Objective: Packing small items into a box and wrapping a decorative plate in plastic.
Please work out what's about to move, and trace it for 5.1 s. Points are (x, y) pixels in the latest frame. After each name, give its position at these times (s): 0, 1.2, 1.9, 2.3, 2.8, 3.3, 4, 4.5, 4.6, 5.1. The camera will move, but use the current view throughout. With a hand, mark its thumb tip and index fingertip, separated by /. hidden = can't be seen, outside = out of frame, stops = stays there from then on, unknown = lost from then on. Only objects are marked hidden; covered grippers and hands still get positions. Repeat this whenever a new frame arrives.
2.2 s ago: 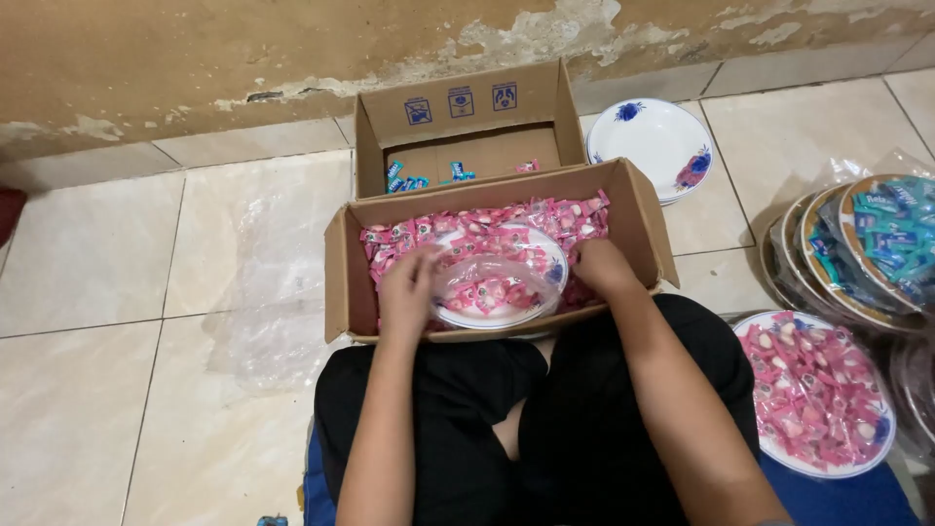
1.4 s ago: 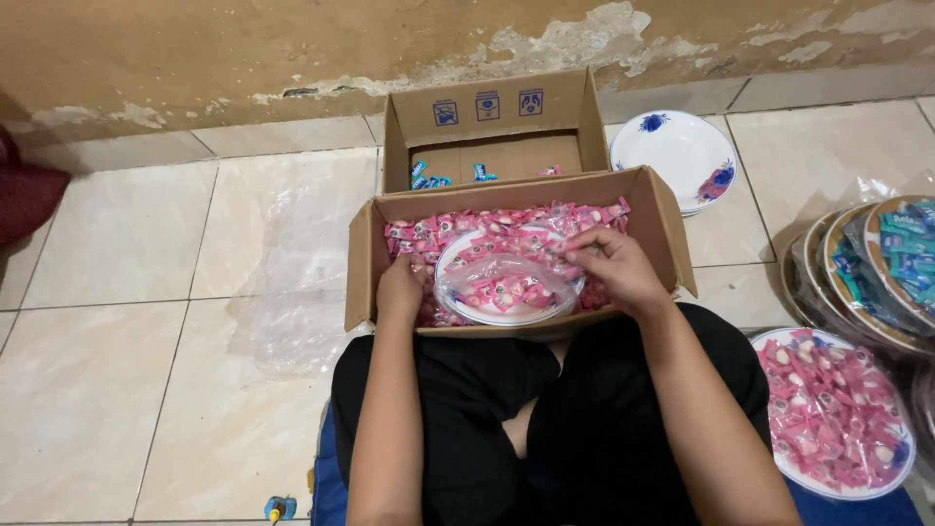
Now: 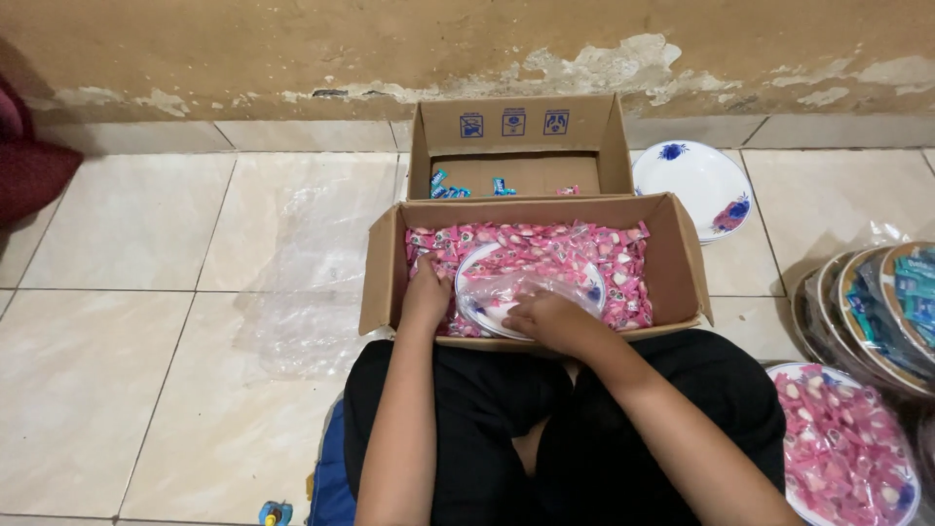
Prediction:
left hand: (446, 276)/(436, 258) (472, 274)/(467, 254) (429, 278)/(444, 256) (447, 308)/(448, 307) (438, 272)/(435, 264) (441, 269)/(441, 259) (499, 297)/(510, 282) (531, 305)/(538, 301) (461, 261)/(467, 255) (450, 313)/(454, 307)
right hand: (506, 323)/(506, 317) (621, 285)/(622, 262) (626, 261)/(628, 255) (644, 250)/(637, 249) (585, 277)/(586, 240) (611, 271)/(603, 246) (614, 290)/(612, 288) (615, 288)/(613, 286) (616, 283)/(614, 281) (622, 269)/(622, 265)

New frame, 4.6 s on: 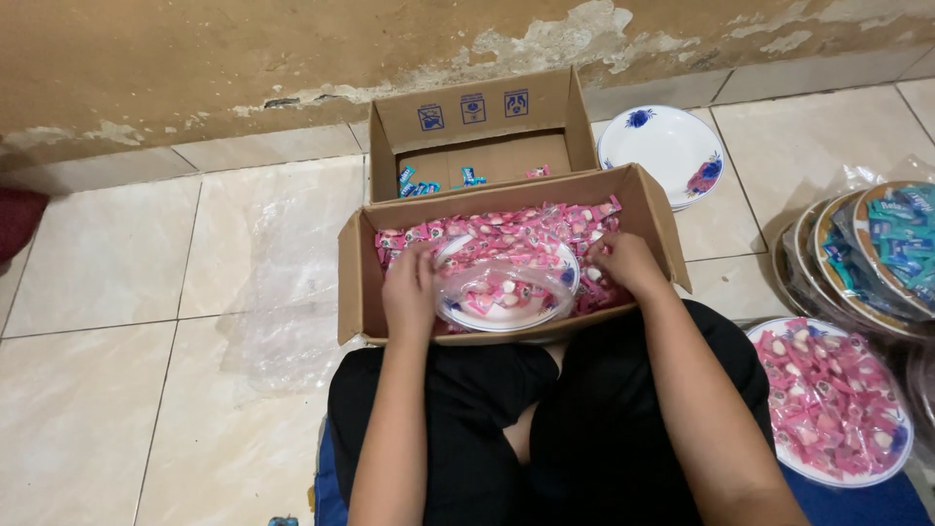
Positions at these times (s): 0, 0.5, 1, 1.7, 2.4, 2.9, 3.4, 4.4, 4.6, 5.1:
left hand: (426, 256)/(432, 249) (426, 308)/(431, 301) (411, 281)/(409, 271) (407, 276)/(404, 262) (436, 274)/(436, 260) (397, 257)/(406, 239) (418, 297)/(421, 295) (420, 280)/(418, 287) (410, 276)/(400, 281) (391, 249)/(375, 240)
right hand: (590, 259)/(588, 256) (591, 245)/(592, 240) (539, 259)/(532, 246) (573, 297)/(571, 288) (580, 271)/(584, 266) (590, 265)/(586, 253) (579, 279)/(591, 266) (546, 240)/(536, 239) (590, 241)/(586, 227) (593, 265)/(581, 254)

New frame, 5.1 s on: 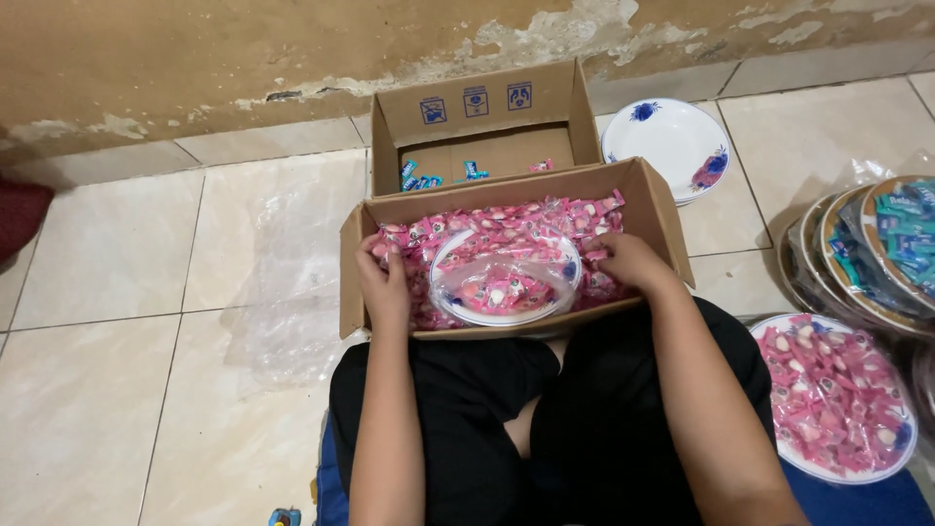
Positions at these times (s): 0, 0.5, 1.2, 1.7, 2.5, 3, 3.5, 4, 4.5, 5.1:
left hand: (393, 247)/(377, 238) (499, 302)/(497, 279) (430, 306)/(437, 306) (408, 272)/(405, 272) (414, 270)/(413, 270) (411, 262)/(408, 263) (438, 271)/(442, 264) (453, 266)/(459, 255) (441, 327)/(436, 317) (410, 270)/(412, 261)
right hand: (596, 264)/(584, 253) (598, 267)/(586, 253) (597, 246)/(590, 223) (542, 280)/(529, 251) (487, 322)/(486, 310) (580, 271)/(585, 265) (587, 272)/(579, 267) (590, 271)/(584, 270) (589, 242)/(584, 232) (546, 269)/(532, 249)

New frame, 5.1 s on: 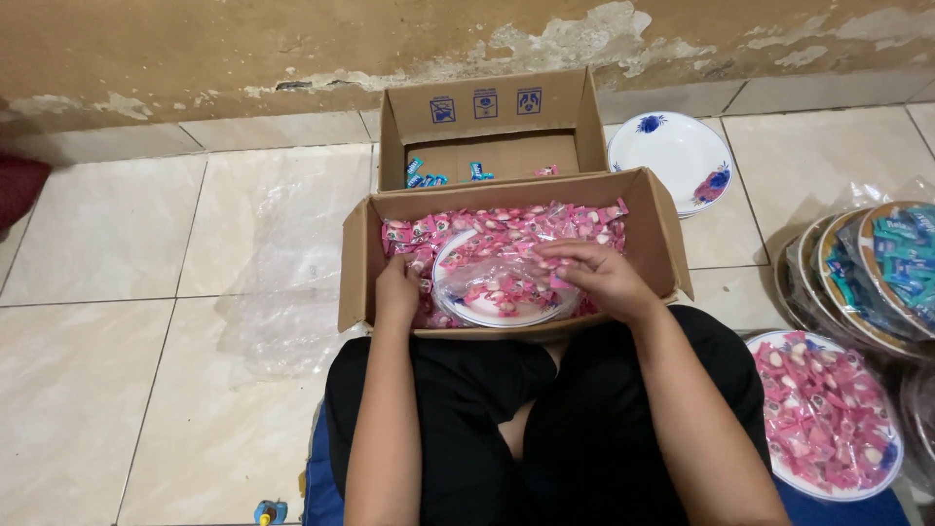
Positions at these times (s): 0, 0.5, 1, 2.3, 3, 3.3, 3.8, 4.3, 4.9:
left hand: (414, 268)/(417, 260) (416, 264)/(417, 260) (413, 250)/(411, 245) (429, 313)/(432, 307) (420, 271)/(421, 253) (422, 267)/(423, 250) (420, 269)/(422, 249) (420, 261)/(416, 240) (494, 310)/(519, 281)
right hand: (555, 274)/(542, 254) (601, 264)/(597, 245) (599, 268)/(585, 256) (608, 251)/(602, 236) (509, 306)/(497, 300) (483, 344)/(494, 314) (569, 242)/(575, 262) (597, 277)/(585, 274) (595, 267)/(592, 256)

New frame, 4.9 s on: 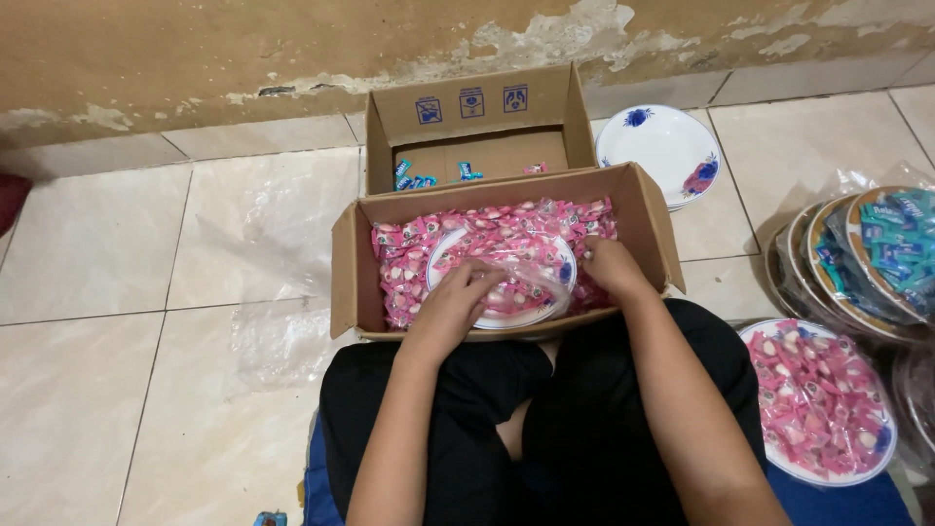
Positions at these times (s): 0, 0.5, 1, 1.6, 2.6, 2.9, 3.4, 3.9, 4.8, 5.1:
left hand: (482, 308)/(506, 277) (442, 328)/(431, 292) (414, 280)/(407, 259) (409, 272)/(406, 254) (417, 254)/(415, 234) (439, 266)/(437, 245) (396, 254)/(403, 234) (416, 307)/(417, 307) (419, 274)/(431, 271) (419, 316)/(417, 308)
right hand: (584, 261)/(580, 249) (576, 228)/(579, 223) (576, 234)/(577, 218) (516, 268)/(511, 250) (588, 291)/(584, 286) (584, 277)/(583, 276) (591, 268)/(583, 265) (550, 267)/(543, 241) (488, 314)/(502, 319) (563, 265)/(561, 255)

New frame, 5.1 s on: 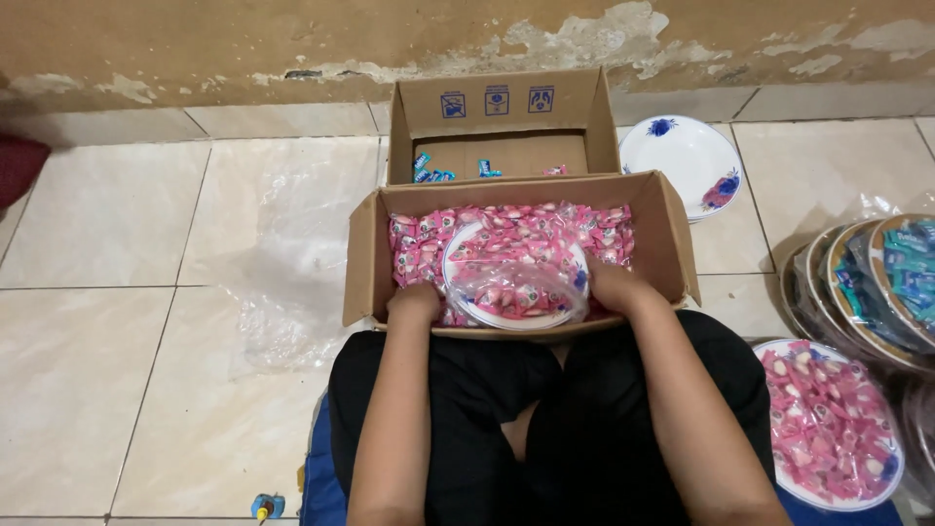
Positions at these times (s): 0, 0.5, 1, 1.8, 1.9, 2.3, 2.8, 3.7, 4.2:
white plate with blue flowers: (516, 273) (516, 273) (516, 273) (516, 273) (516, 273) (516, 273) (516, 273) (534, 294) (533, 297)
clear plastic bag: (516, 281) (516, 281) (516, 281) (515, 281) (516, 280) (521, 276) (525, 275) (546, 330) (548, 338)
left hand: (430, 311)/(428, 304) (436, 310)/(435, 305) (429, 286)/(430, 278) (423, 256)/(418, 250) (450, 253)/(452, 241) (530, 307)/(534, 294) (571, 317)/(530, 316) (490, 382)/(497, 372) (489, 389)/(474, 399)
right hand: (581, 272)/(578, 262) (603, 295)/(602, 296) (623, 268)/(620, 265) (579, 258)/(571, 250) (576, 262)/(574, 251) (557, 289)/(558, 277) (565, 286)/(564, 282) (637, 360)/(635, 344) (634, 377)/(665, 402)

